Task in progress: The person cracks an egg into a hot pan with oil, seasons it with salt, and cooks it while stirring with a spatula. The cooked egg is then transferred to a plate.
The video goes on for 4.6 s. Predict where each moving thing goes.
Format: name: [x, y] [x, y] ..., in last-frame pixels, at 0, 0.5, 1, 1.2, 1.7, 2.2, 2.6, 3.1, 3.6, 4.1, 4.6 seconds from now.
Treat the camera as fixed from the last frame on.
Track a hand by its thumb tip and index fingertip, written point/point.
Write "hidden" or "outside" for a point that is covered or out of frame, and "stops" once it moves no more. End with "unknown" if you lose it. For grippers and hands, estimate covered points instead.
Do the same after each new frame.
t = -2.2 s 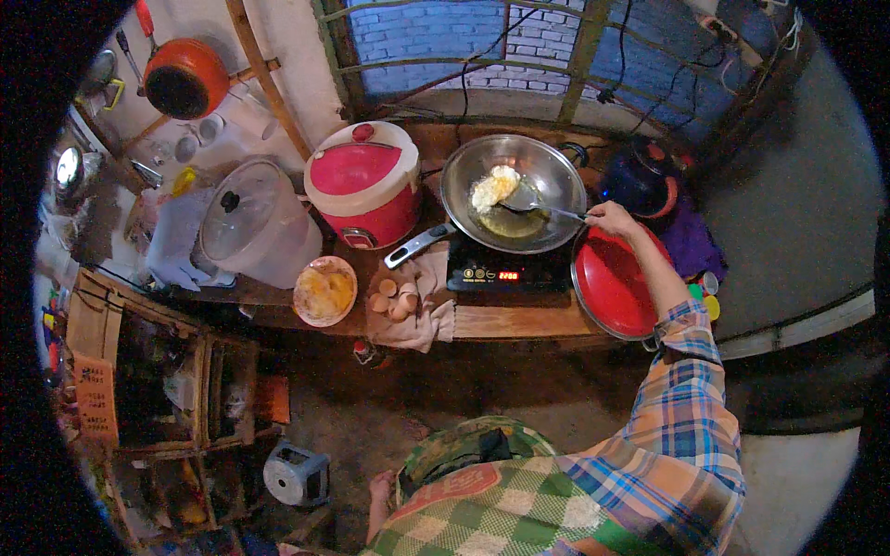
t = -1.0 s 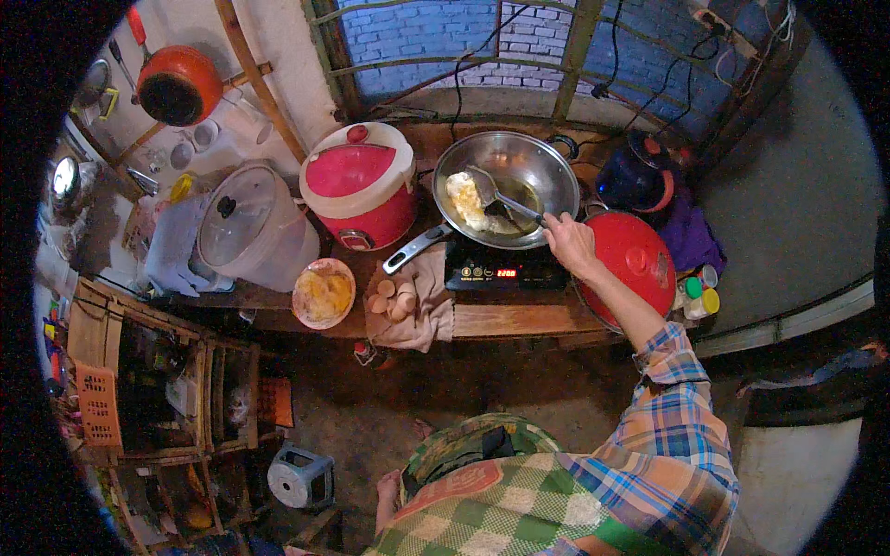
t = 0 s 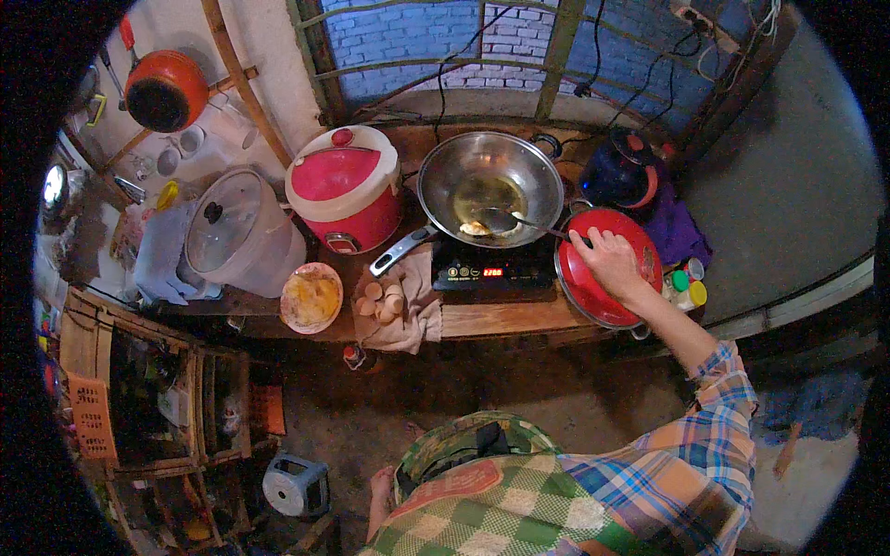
metal spatula with dark handle: [526, 224] [527, 187] [525, 197] [523, 197] [527, 198] [528, 177] [530, 180] [537, 184] [528, 206] [527, 204] [562, 213]
fried egg: [481, 227] [486, 215] [486, 215] [486, 215] [486, 215] [486, 215] [486, 215] [486, 215] [478, 213] [481, 205] [483, 197]
right hand: [590, 250]/[576, 230] [592, 220]/[581, 199] [575, 224]/[570, 208] [570, 221]/[566, 207] [574, 222]/[571, 207] [578, 207]/[575, 191] [580, 207]/[577, 190] [596, 204]/[591, 187] [603, 220]/[586, 205] [582, 218]/[571, 203] [606, 198]/[606, 192]

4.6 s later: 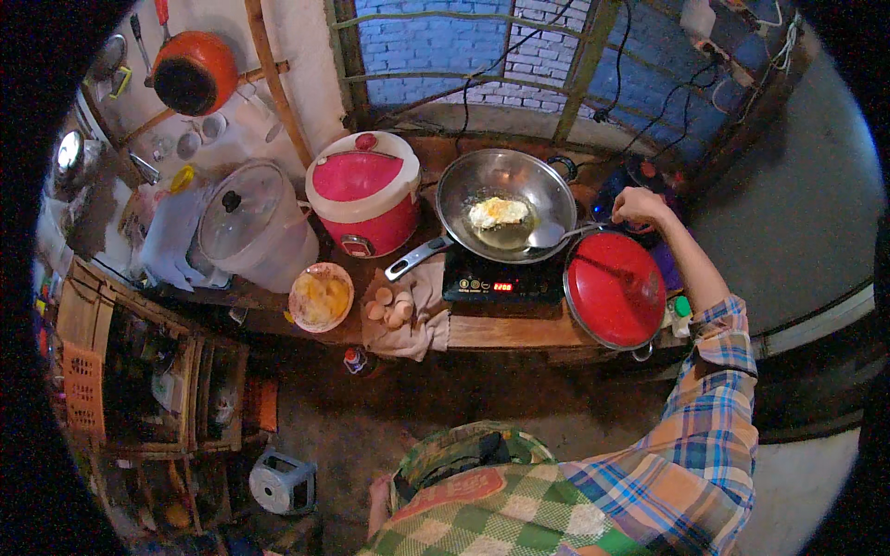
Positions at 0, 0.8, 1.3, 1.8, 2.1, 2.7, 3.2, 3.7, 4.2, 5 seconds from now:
metal spatula with dark handle: [573, 232] [537, 218] [527, 194] [552, 186] [564, 231] [524, 233] [523, 209] [521, 205] [507, 234] [501, 229]
fried egg: [498, 213] [480, 208] [475, 202] [485, 216] [485, 216] [476, 205] [483, 183] [477, 190] [460, 214] [460, 208]
left hand: [388, 473]/[390, 477] [382, 478]/[386, 482] [396, 479]/[402, 487] [402, 478]/[409, 481] [400, 471]/[405, 473] [388, 464]/[392, 473] [376, 470]/[382, 476] [387, 456]/[391, 459] [397, 451]/[400, 452] [389, 444]/[391, 443]
right hand: [616, 220]/[616, 214] [582, 218]/[580, 215] [564, 205]/[562, 193] [592, 205]/[591, 195] [607, 231]/[606, 223] [558, 247]/[563, 240] [551, 226]/[557, 219] [546, 228]/[552, 221] [543, 259]/[547, 248] [534, 271]/[536, 253]

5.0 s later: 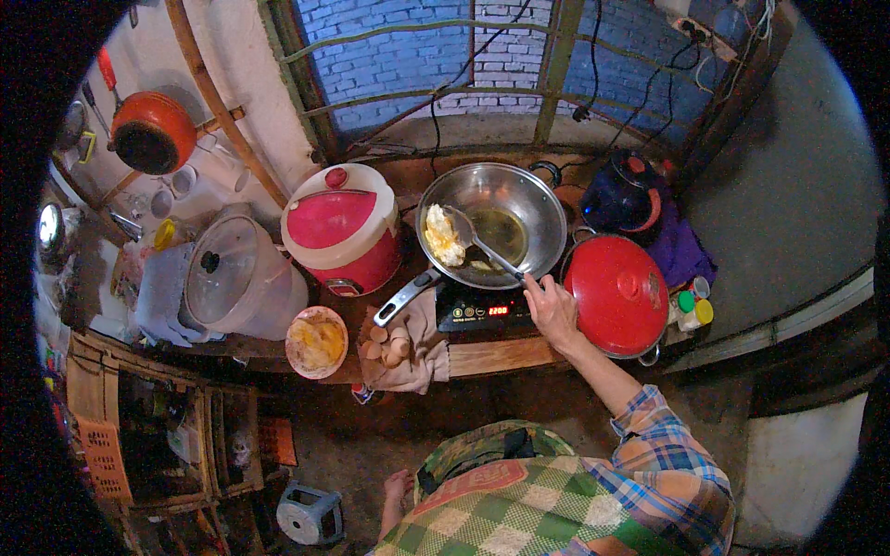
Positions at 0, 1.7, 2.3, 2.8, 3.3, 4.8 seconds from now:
metal spatula with dark handle: [489, 253] [495, 270] [507, 226] [529, 210] [533, 224] hidden
fried egg: [444, 236] [444, 245] [418, 209] [438, 245] [343, 313] [346, 385]
floral-rimmed plate of eggs: [317, 342] [317, 346] [401, 255] [438, 246] [342, 312] [345, 379]
left hand: [404, 470]/[407, 469] [311, 383]/[303, 370] [377, 292]/[375, 275] [412, 283]/[405, 262] [330, 357]/[322, 341] [374, 409]/[363, 413]
right hand: [529, 293]/[529, 275] [537, 294]/[536, 289] [576, 255]/[569, 240] [621, 251]/[600, 225] [594, 256]/[579, 235] [460, 317]/[451, 319]

